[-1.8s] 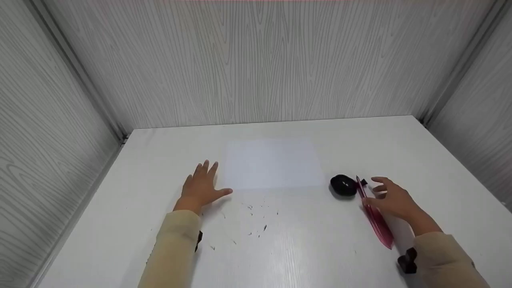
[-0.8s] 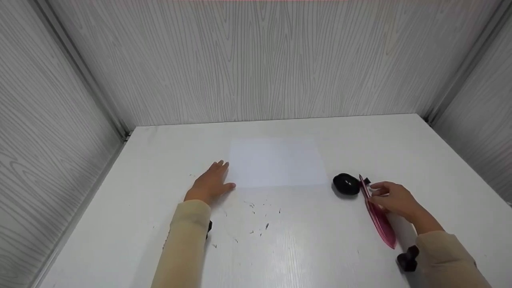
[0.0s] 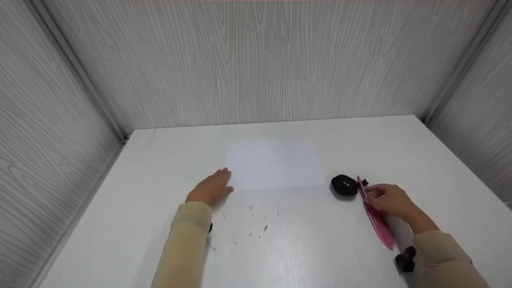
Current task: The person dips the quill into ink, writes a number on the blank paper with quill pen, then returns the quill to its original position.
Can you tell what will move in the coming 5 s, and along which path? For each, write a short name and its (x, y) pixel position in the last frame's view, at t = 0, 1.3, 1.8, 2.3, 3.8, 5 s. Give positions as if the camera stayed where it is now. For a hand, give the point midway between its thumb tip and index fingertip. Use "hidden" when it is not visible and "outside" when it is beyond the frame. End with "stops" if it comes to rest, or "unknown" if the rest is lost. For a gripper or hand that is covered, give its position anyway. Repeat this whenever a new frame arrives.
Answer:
pink feather quill pen: (375, 214) (377, 214) (376, 212) (377, 211) (369, 206) (404, 184)
white sheet of paper: (273, 163) (273, 174) (274, 180) (276, 187) hidden (276, 195)
left hand: (229, 175) (225, 189) (225, 195) (225, 204) unknown
right hand: (360, 192) (362, 190) (362, 188) (363, 183) (358, 182) (362, 172)

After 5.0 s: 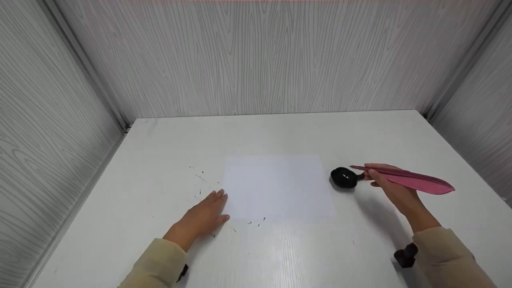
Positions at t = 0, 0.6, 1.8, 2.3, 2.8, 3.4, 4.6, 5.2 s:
pink feather quill pen: (402, 178) (401, 181) hidden hidden (389, 168) (365, 162) (325, 163) (319, 163)

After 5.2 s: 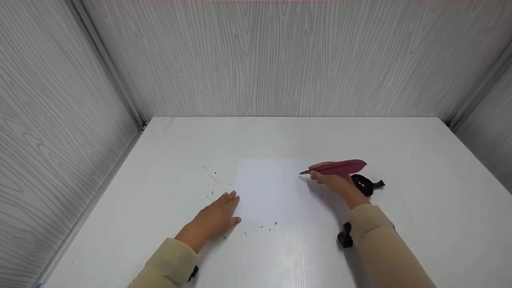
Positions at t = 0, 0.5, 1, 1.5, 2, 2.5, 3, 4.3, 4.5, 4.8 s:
pink feather quill pen: (334, 169) (330, 170) (325, 172) (322, 174) (322, 177) (323, 180) (328, 182) (342, 181) stops

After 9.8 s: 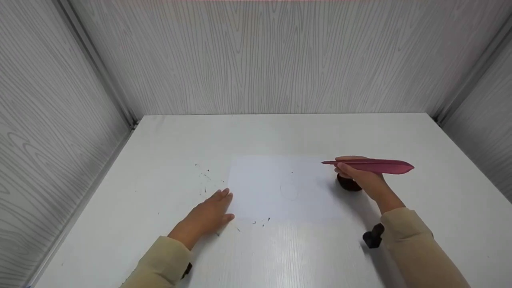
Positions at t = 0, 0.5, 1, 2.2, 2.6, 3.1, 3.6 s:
pink feather quill pen: (368, 165) (380, 168) (393, 171) (412, 178) (412, 178) (399, 189) hidden
right hand: (334, 158) (346, 160) (357, 164) (374, 170) (375, 170) (373, 179) unknown

